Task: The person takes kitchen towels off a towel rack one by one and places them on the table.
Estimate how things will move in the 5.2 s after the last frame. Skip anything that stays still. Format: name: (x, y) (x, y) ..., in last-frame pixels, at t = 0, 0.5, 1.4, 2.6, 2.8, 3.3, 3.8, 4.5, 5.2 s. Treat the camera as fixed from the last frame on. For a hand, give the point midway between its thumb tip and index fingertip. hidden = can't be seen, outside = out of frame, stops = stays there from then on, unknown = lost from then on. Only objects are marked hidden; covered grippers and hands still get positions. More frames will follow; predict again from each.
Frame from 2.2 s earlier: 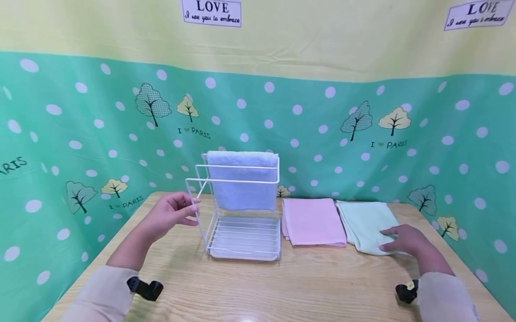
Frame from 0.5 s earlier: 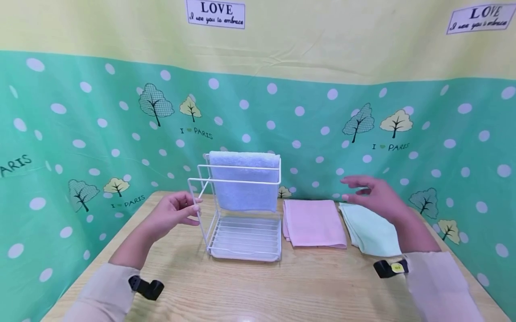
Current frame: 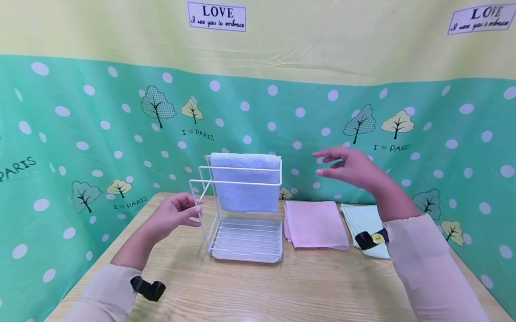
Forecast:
light blue towel: (246, 182) (246, 182) (246, 182) (246, 182) (246, 182) (246, 182) (246, 180) (246, 164) (255, 141)
right hand: (313, 165) (302, 151) (278, 149) (253, 155) (248, 156) (246, 159) (246, 157) (253, 138) (275, 113)

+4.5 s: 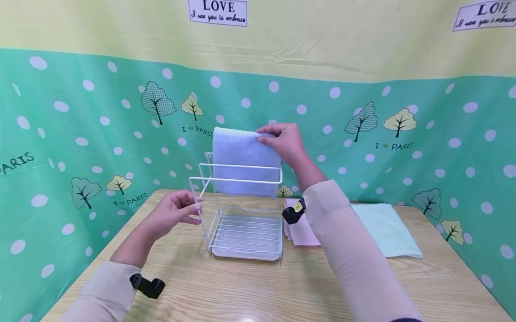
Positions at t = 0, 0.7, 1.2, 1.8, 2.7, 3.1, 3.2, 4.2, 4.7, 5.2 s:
light blue towel: (247, 162) (256, 138) (269, 124) (299, 119) (329, 141) (342, 158) (342, 161) (347, 204) (357, 241) (371, 276)
right hand: (254, 136) (276, 111) (298, 100) (332, 92) (364, 114) (368, 128) (368, 132) (368, 175) (370, 212) (382, 242)

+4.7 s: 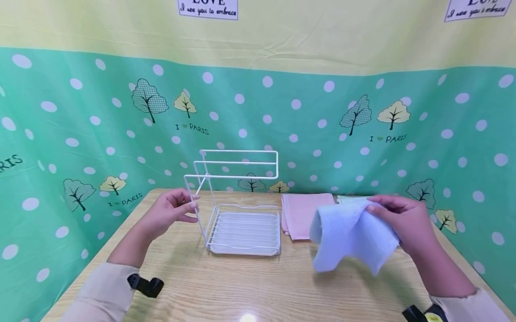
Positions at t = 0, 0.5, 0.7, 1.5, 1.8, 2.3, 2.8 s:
light blue towel: (353, 234) (367, 268) (368, 277) (358, 263) (355, 261) stops
right hand: (366, 205) (378, 234) (376, 242) (366, 228) (357, 230) (368, 234) (370, 233)

